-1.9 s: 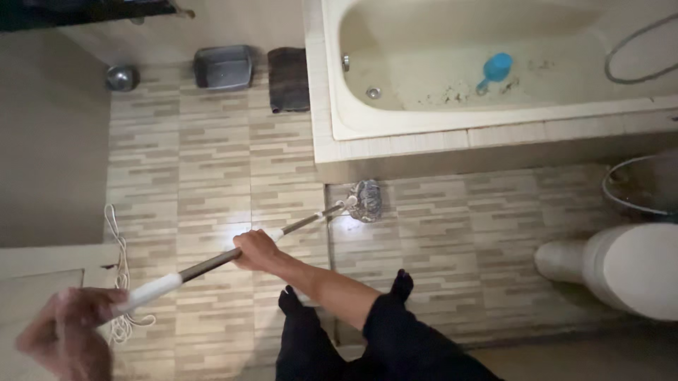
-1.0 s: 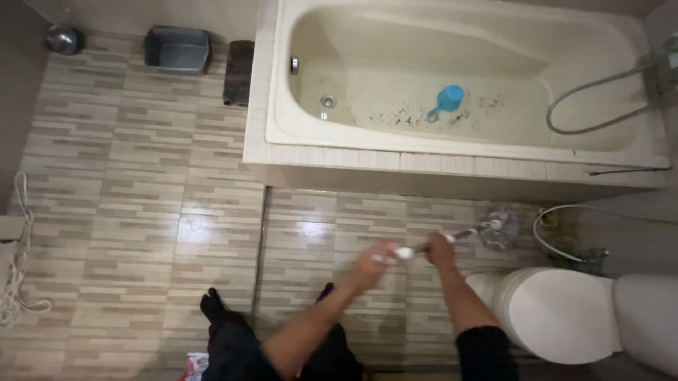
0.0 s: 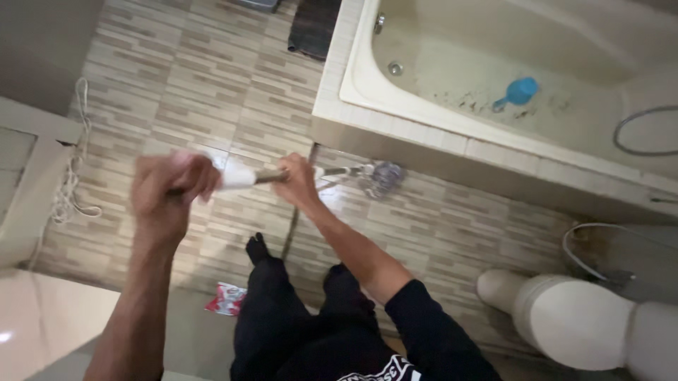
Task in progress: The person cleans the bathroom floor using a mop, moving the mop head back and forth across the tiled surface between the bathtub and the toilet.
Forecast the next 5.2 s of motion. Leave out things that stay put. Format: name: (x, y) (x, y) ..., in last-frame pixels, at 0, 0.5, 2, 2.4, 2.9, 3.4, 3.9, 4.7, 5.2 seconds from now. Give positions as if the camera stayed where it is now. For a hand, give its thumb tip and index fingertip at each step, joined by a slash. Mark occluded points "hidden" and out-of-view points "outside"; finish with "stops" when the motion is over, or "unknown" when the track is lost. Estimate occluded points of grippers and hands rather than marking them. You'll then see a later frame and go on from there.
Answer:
string mop with metal and white handle: (319, 173) (320, 178) (363, 188) (272, 191) (424, 202) (493, 222) (364, 183) (449, 189) (599, 230)
left hand: (178, 155)/(171, 197) (213, 200)/(221, 232) (240, 183)/(234, 216) (66, 266)/(81, 299) (395, 227)/(383, 268) (537, 237)/(512, 238) (295, 167)/(293, 188) (400, 199)/(391, 211) (594, 212)/(588, 225)
right hand: (272, 178)/(283, 173) (260, 197)/(264, 194) (308, 189)/(326, 198) (224, 221)/(228, 222) (362, 224)/(363, 224) (453, 224)/(460, 221) (319, 196)/(324, 191) (379, 207)/(382, 198) (532, 224)/(538, 219)

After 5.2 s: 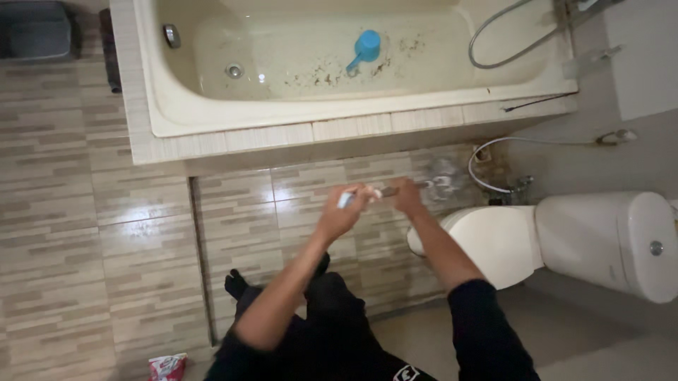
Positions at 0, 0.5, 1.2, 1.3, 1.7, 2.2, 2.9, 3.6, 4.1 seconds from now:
string mop with metal and white handle: (417, 186) (348, 196) outside outside (197, 248) (404, 186) (316, 219) outside (189, 267)
left hand: (370, 188)/(377, 199) (263, 204)/(275, 213) outside outside outside (331, 203)/(335, 197) (211, 263)/(210, 264) outside outside
right hand: (382, 193)/(386, 185) (317, 208)/(327, 202) outside/(16, 320) (12, 328)/(27, 324) (189, 267)/(196, 264) (369, 192)/(374, 191) (291, 221)/(294, 216) (32, 322)/(41, 321) (217, 252)/(223, 247)

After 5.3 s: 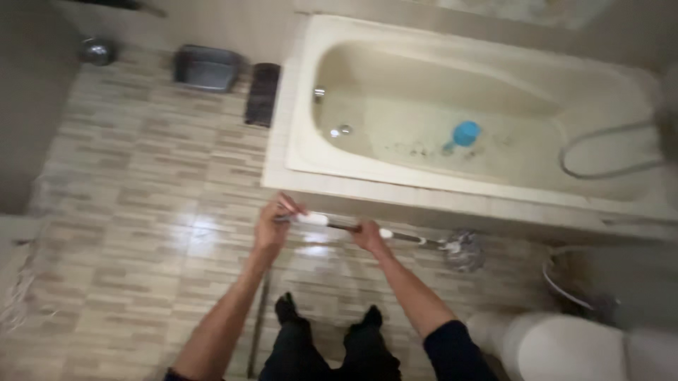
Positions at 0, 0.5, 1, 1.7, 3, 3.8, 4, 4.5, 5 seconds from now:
string mop with metal and white handle: (386, 234) (116, 243) (164, 234) (502, 284) (154, 225) (485, 294) (531, 320) (438, 285) (214, 280)
left hand: (286, 207)/(291, 213) outside outside (483, 269)/(484, 270) outside (435, 282)/(448, 281) (491, 319)/(503, 316) (356, 264)/(360, 259) outside
right hand: (345, 228)/(353, 233) (54, 264)/(72, 253) (177, 235)/(185, 236) (484, 273)/(489, 273) (151, 222)/(163, 222) (471, 292)/(477, 296) (515, 311)/(518, 307) (394, 266)/(396, 267) (185, 278)/(189, 279)

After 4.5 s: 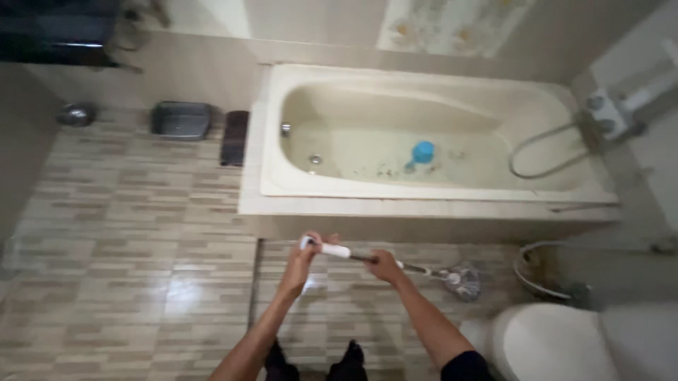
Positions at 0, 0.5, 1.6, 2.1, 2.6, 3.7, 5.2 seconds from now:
string mop with metal and white handle: (398, 265) (189, 277) (457, 239) (462, 245) (273, 232) (458, 237) (221, 217)
left hand: (318, 248)/(321, 243) outside (447, 224)/(442, 224) (420, 223)/(398, 233) (152, 184)/(152, 203) (472, 200)/(448, 206) (145, 164)/(132, 194)
right hand: (362, 261)/(365, 263) (163, 293)/(167, 294) (438, 246)/(442, 243) (421, 242)/(424, 241) (229, 228)/(239, 224) (442, 237)/(447, 242) (230, 229)/(236, 229)

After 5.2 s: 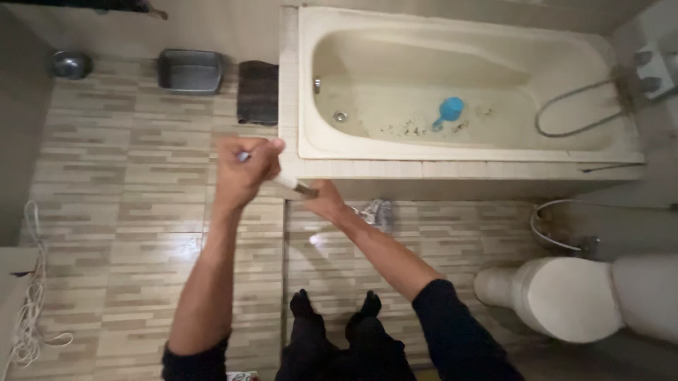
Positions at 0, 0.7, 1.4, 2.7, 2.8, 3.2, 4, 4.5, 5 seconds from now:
string mop with metal and white handle: (314, 194) (495, 225) (438, 212) (503, 222) (523, 231) (524, 238) (303, 205) (344, 231) (488, 236)
left hand: (278, 145)/(265, 178) (504, 219)/(497, 223) (432, 192)/(419, 204) (521, 223)/(500, 214) (538, 234)/(520, 226) (522, 247)/(509, 240) (196, 168)/(171, 188) (268, 201)/(231, 221) (490, 228)/(479, 234)
right hand: (300, 203)/(305, 202) (473, 228)/(473, 223) (422, 212)/(419, 206) (469, 223)/(467, 216) (488, 233)/(488, 221) (499, 239)/(501, 234) (249, 200)/(253, 197) (295, 227)/(294, 227) (469, 227)/(460, 218)

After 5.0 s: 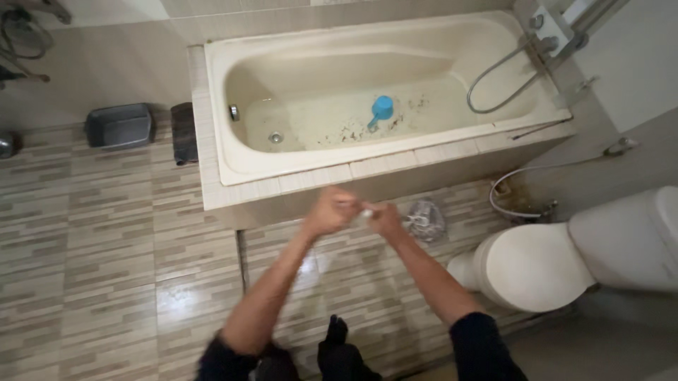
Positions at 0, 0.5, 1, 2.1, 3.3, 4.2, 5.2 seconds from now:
string mop with metal and white handle: (377, 215) (410, 219) (203, 240) (389, 216) (156, 276) (390, 206) (277, 226)
left hand: (357, 206)/(349, 214) (396, 221)/(390, 231) (49, 220)/(44, 242) (323, 194)/(313, 208) outside (338, 213)/(338, 218) (179, 220)/(166, 242)
right hand: (372, 211)/(362, 203) (401, 224)/(402, 220) (169, 241)/(177, 240) (356, 217)/(357, 216) (99, 306)/(122, 300) (357, 216)/(360, 214) (250, 229)/(251, 228)

